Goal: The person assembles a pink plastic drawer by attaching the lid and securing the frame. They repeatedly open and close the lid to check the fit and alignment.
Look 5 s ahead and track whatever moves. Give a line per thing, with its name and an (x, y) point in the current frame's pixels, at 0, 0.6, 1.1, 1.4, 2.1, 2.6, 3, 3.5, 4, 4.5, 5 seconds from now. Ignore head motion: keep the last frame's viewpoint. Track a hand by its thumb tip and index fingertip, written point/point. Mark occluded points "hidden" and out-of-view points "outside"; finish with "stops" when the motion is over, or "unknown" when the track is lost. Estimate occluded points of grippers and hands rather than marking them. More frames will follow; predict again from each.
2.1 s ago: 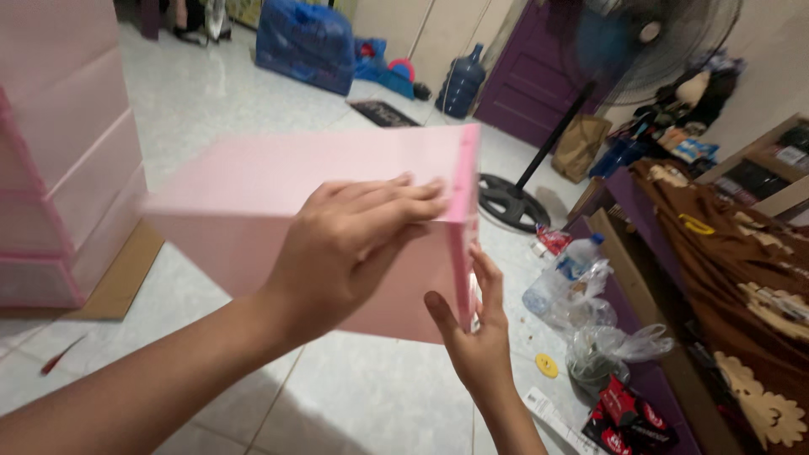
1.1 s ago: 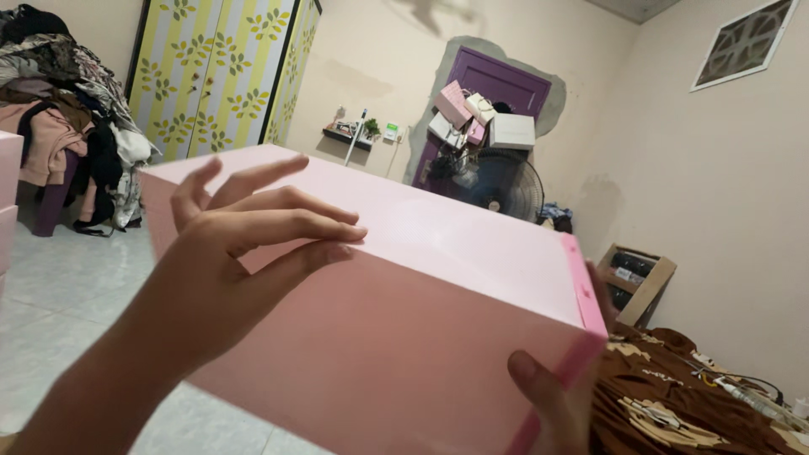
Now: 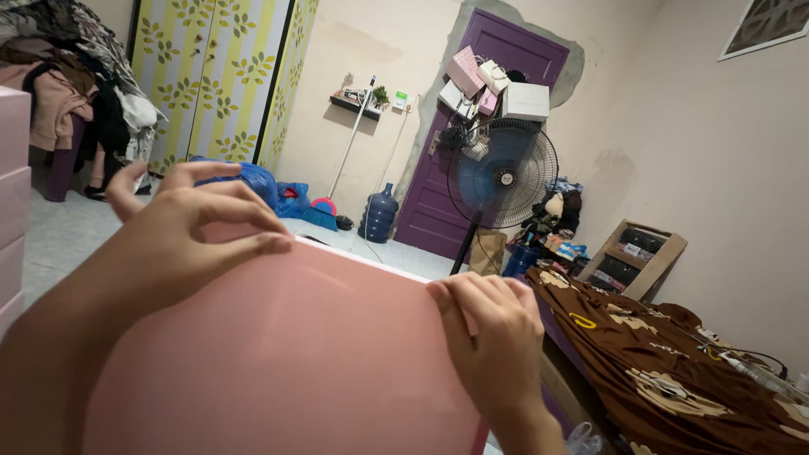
pink plastic drawer box with clear lid: (291, 354) (333, 368) (322, 344) (348, 350) (358, 363) (379, 357) (352, 382) outside outside outside outside
left hand: (281, 253)/(275, 248) (349, 248)/(351, 241) (297, 192)/(307, 184) (384, 195)/(382, 172) (343, 138)/(340, 127) (270, 349)/(275, 276) (287, 435)/(307, 367) outside outside outside/(287, 446) outside/(228, 440)
right hand: (439, 284)/(442, 293) (392, 267)/(391, 259) (431, 270)/(430, 264) (451, 251)/(439, 231) (450, 210)/(440, 202) (482, 278)/(469, 272) (484, 359)/(458, 351) (364, 435)/(394, 428) outside outside outside/(348, 454)

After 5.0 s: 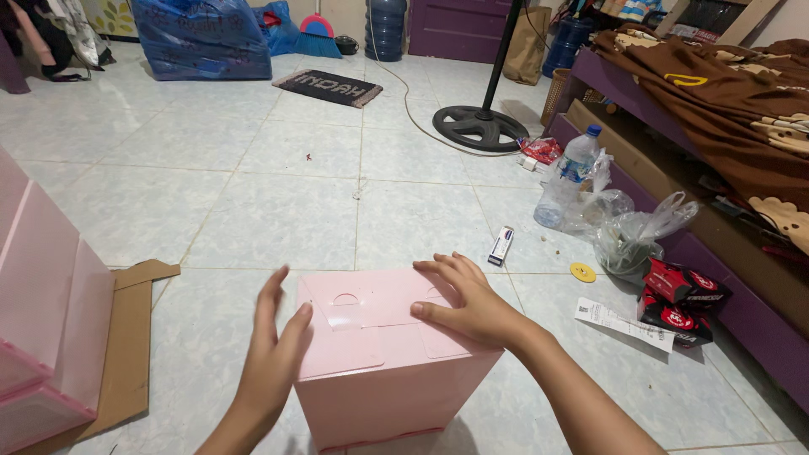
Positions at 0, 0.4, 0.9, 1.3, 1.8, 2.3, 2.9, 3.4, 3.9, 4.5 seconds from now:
pink plastic drawer box with clear lid: (389, 360) (393, 348) (411, 327) (427, 317) (397, 368) (389, 359) (380, 340) (387, 335) stops
left hand: (302, 312)/(282, 279) (348, 358)/(305, 296) (363, 324)/(343, 264) (365, 310)/(363, 280) (349, 342)/(334, 321) (345, 323)/(352, 306) (336, 361)/(340, 307) (340, 357)/(361, 315) (334, 365)/(350, 308) (335, 354)/(357, 320)
right hand: (411, 314)/(414, 267) (386, 372)/(389, 275) (399, 326)/(398, 261) (420, 309)/(416, 257) (448, 315)/(454, 312) (442, 312)/(449, 251) (452, 345)/(445, 296) (403, 352)/(390, 311) (381, 360)/(353, 320) (435, 342)/(414, 307)

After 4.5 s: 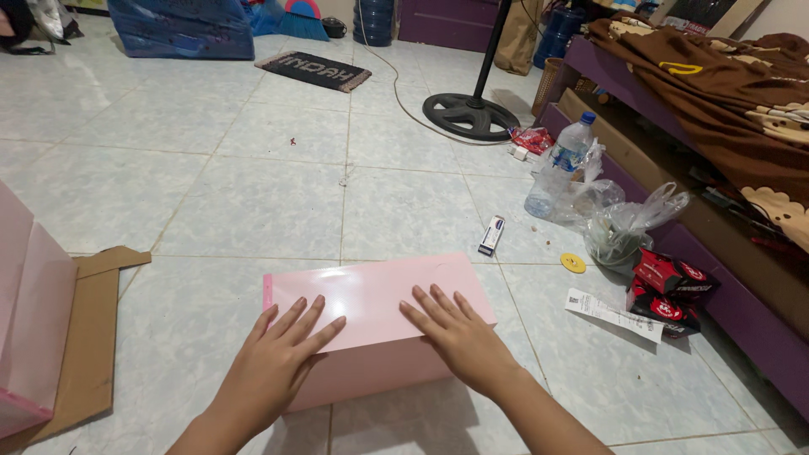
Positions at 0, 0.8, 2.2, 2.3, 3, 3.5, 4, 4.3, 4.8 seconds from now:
pink plastic drawer box with clear lid: (373, 329) (374, 332) (347, 321) (348, 324) (322, 361) (330, 362) (338, 357) (324, 350) (340, 348)
left hand: (316, 353)/(341, 318) (305, 308)/(257, 280) (355, 311)/(358, 281) (345, 294)/(349, 274) (276, 275)/(264, 252) (227, 300)/(235, 292) (234, 321)/(228, 316) (273, 377)/(203, 357) (290, 349)/(269, 340)
right hand: (424, 340)/(403, 304) (443, 337)/(445, 286) (384, 290)/(390, 280) (386, 288)/(390, 272) (323, 321)/(330, 265) (320, 357)/(317, 328) (322, 349)/(330, 302) (374, 299)/(384, 254) (397, 274)/(426, 233)

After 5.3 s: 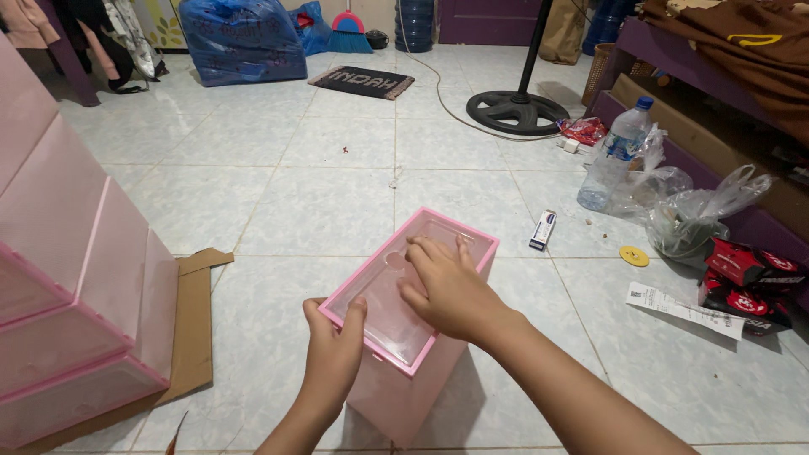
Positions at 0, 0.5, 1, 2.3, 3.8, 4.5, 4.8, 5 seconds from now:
pink plastic drawer box with clear lid: (407, 326) (405, 322) (404, 329) (360, 320) (353, 320) (405, 332) (412, 327) (408, 340)
left hand: (361, 298)/(344, 306) (344, 296)/(345, 307) (343, 296)/(347, 298) (395, 373)/(333, 255) (260, 278)/(271, 293) (302, 294)/(316, 301) (337, 266)/(311, 255) (344, 288)/(319, 274)
right hand: (405, 288)/(410, 254) (357, 333)/(376, 276) (358, 357)/(379, 276) (366, 277)/(399, 228) (421, 265)/(428, 282) (396, 285)/(398, 257) (383, 300)/(393, 267) (397, 284)/(410, 231)

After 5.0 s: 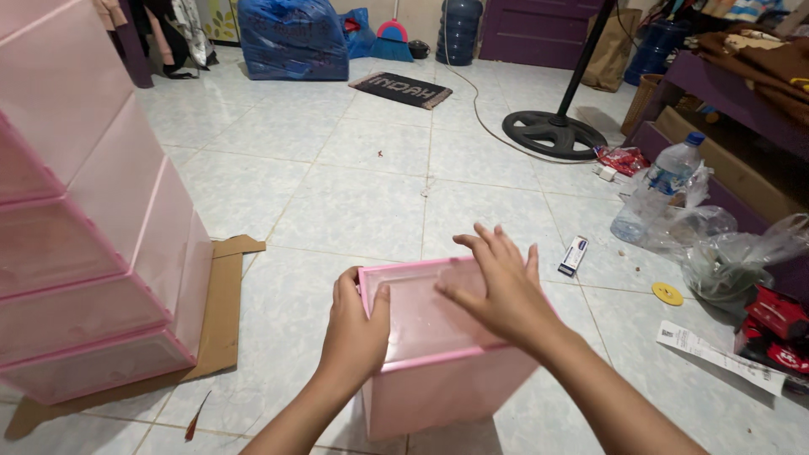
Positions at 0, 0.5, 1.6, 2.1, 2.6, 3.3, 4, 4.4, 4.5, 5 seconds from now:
pink plastic drawer box with clear lid: (442, 348) (467, 359) (515, 399) (511, 395) (476, 375) (476, 370) (452, 368) (440, 313) (445, 313) (435, 319)
left hand: (385, 287)/(360, 271) (399, 310)/(385, 282) (531, 362)/(502, 316) (508, 327)/(496, 312) (401, 287)/(408, 306) (387, 295)/(403, 298) (385, 319)/(389, 314) (411, 366)/(397, 340) (426, 395)/(397, 365) (427, 363)/(407, 338)
right hand: (438, 291)/(455, 240) (430, 302)/(433, 294) (521, 264)/(534, 298) (511, 266)/(528, 295) (460, 321)/(460, 293) (464, 301)/(464, 287) (460, 280)/(472, 266) (504, 240)/(523, 218) (523, 247)/(541, 218) (634, 198)/(598, 187)

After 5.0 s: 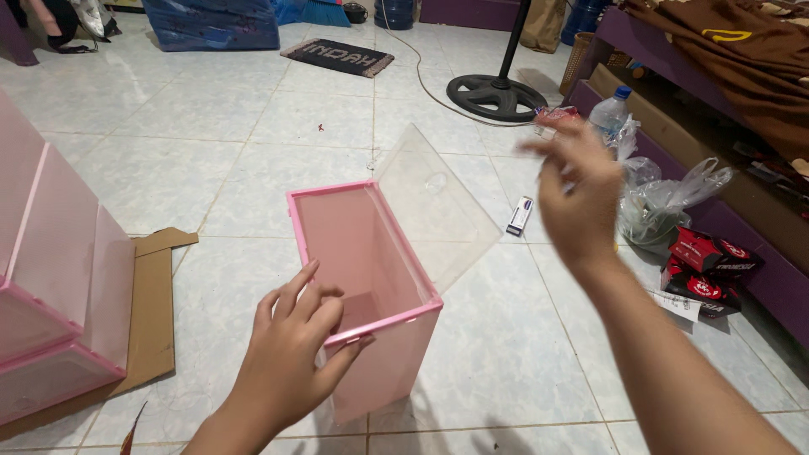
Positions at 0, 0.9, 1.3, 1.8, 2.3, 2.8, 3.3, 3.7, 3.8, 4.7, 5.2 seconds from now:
pink plastic drawer box with clear lid: (367, 297) (351, 326) (354, 319) (362, 332) (372, 342) (373, 317) (361, 306) (362, 300) (361, 298) (362, 308) (361, 305)
left hand: (362, 344)/(338, 321) (376, 385)/(408, 356) (356, 309)/(345, 295) (379, 316)/(356, 291) (387, 316)/(353, 299) (406, 337)/(389, 318) (358, 308)/(360, 309) (338, 312)/(343, 290) (335, 312)/(344, 286) (353, 327)/(341, 324) (358, 305)/(338, 325)
right hand: (552, 148)/(516, 140) (412, 294)/(400, 284) (407, 314)/(407, 301) (414, 317)/(426, 291) (420, 304)/(442, 283) (426, 325)/(454, 304) (391, 327)/(416, 314) (410, 302)/(401, 289) (415, 301)/(394, 285) (422, 306)/(428, 305) (419, 299)/(433, 302)

